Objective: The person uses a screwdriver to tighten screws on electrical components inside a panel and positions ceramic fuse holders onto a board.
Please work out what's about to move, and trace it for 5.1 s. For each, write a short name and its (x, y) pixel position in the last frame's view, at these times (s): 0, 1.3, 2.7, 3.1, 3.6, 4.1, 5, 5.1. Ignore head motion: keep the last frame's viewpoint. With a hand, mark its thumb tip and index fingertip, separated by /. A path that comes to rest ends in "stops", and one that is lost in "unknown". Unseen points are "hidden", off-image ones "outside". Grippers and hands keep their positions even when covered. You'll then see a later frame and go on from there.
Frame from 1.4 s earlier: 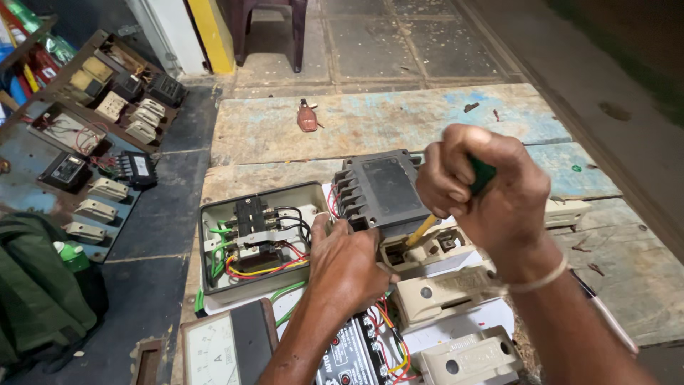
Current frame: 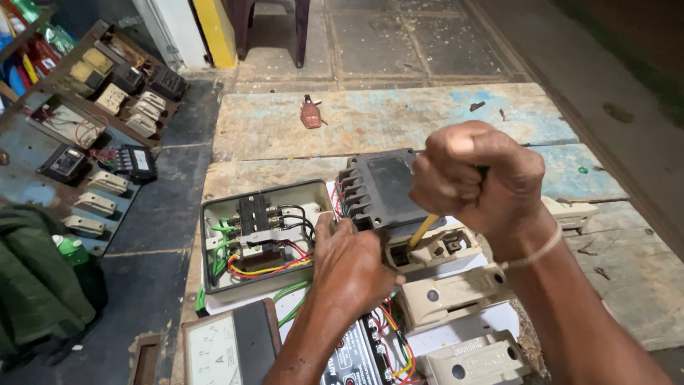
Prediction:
green-handled screwdriver with yellow shaft: (449, 201) (447, 205) (445, 217) (596, 194) (507, 296) (514, 306) (514, 301) (515, 299)
left hand: (400, 282)/(383, 259) (390, 277)/(386, 252) (391, 279)/(382, 248) (383, 276)/(378, 245) (384, 286)/(378, 278) (379, 278)/(376, 279) (387, 274)/(372, 281) (386, 275)/(373, 280)
right hand: (466, 131)/(484, 177) (459, 131)/(479, 181) (491, 117)/(477, 175) outside/(651, 160) (472, 308)/(464, 277) (476, 323)/(466, 275) (463, 315)/(471, 264) (463, 312)/(474, 264)

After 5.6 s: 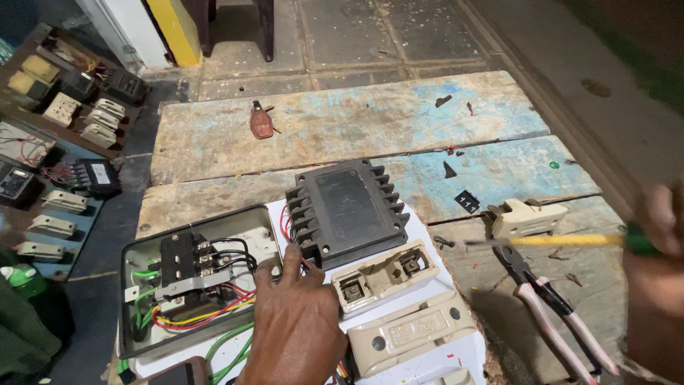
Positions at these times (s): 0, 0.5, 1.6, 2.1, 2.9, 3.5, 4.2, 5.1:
green-handled screwdriver with yellow shaft: (618, 241) (530, 228) (521, 228) (515, 223) (487, 212) (481, 229) (463, 233) (434, 192)
right hand: outside/(660, 230) (647, 151)/(605, 200) (626, 149)/(589, 193) (617, 144)/(582, 191) (499, 188)/(500, 139) (483, 221)/(478, 164) (471, 233)/(454, 174) (388, 157)/(407, 203)

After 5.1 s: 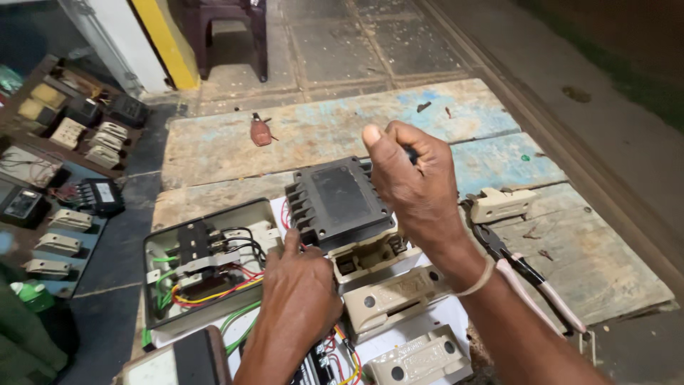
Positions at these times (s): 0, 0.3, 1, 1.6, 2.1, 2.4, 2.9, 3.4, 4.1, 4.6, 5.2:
green-handled screwdriver with yellow shaft: (409, 160) (456, 259) (439, 234) (567, 189) (493, 244) (586, 235) (537, 258) (534, 260) (492, 259) (494, 247) (517, 243)
large beige ceramic fuse carrier: (397, 292) (377, 305) (371, 314) (532, 222) (484, 265) stops
left hand: (323, 293)/(323, 278) (325, 296)/(324, 278) outside/(331, 265) outside/(349, 290) outside/(357, 306) (360, 365)/(354, 314) (361, 360)/(358, 311) (385, 384)/(358, 310) outside/(361, 310) outside/(362, 311) outside/(364, 308)
right hand: (370, 133)/(388, 173) (374, 290)/(372, 270) (389, 322)/(345, 314) (531, 214)/(485, 168) (480, 264)/(461, 215) (576, 160)/(575, 185) (646, 187)/(609, 227) (645, 194)/(604, 230) (571, 191)/(517, 238) (542, 176)/(521, 231) (622, 166)/(584, 221)

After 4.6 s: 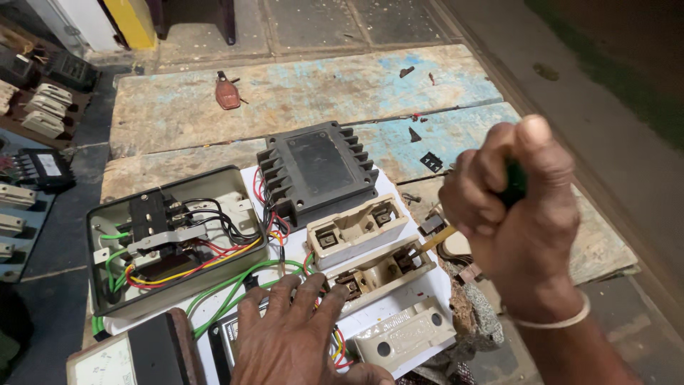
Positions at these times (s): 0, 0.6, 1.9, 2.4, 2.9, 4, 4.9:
green-handled screwdriver with yellow shaft: (479, 211) (499, 209) (459, 221) (477, 299) (444, 266) (584, 208) hidden
small beige ceramic fuse carrier: (406, 333) (406, 333) (406, 333) (393, 352) (368, 349) (507, 200) (505, 232)
left hand: (384, 380)/(338, 284) (361, 359)/(340, 281) (379, 377)/(340, 279) outside/(341, 293) outside/(332, 306) (361, 372)/(328, 303) outside/(331, 306)
right hand: (535, 130)/(507, 193) (610, 125)/(568, 184) (506, 153)/(486, 205) (409, 376)/(375, 314) (395, 366)/(377, 347) (515, 218)/(503, 180) unknown

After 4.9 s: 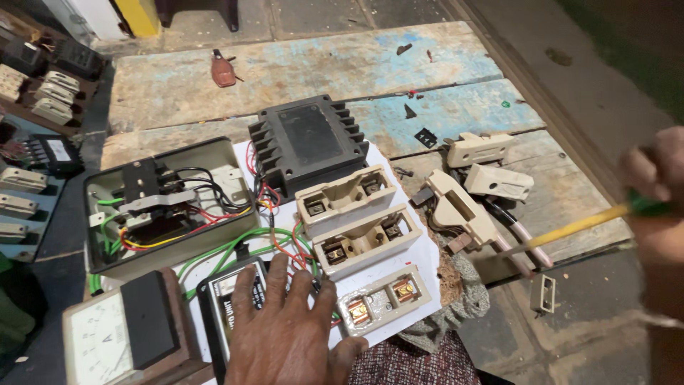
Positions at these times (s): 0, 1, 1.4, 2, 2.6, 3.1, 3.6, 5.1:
green-handled screwdriver with yellow shaft: hidden (529, 239) (507, 252) (493, 263) (474, 256) (529, 249) (524, 245) (481, 269)

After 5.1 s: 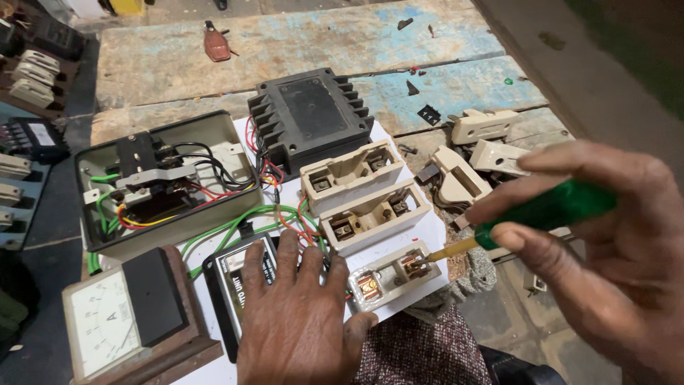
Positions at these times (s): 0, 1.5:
left hand: (368, 318)/(334, 249) (340, 304)/(338, 280)
right hand: (512, 222)/(533, 159) (543, 138)/(513, 205)

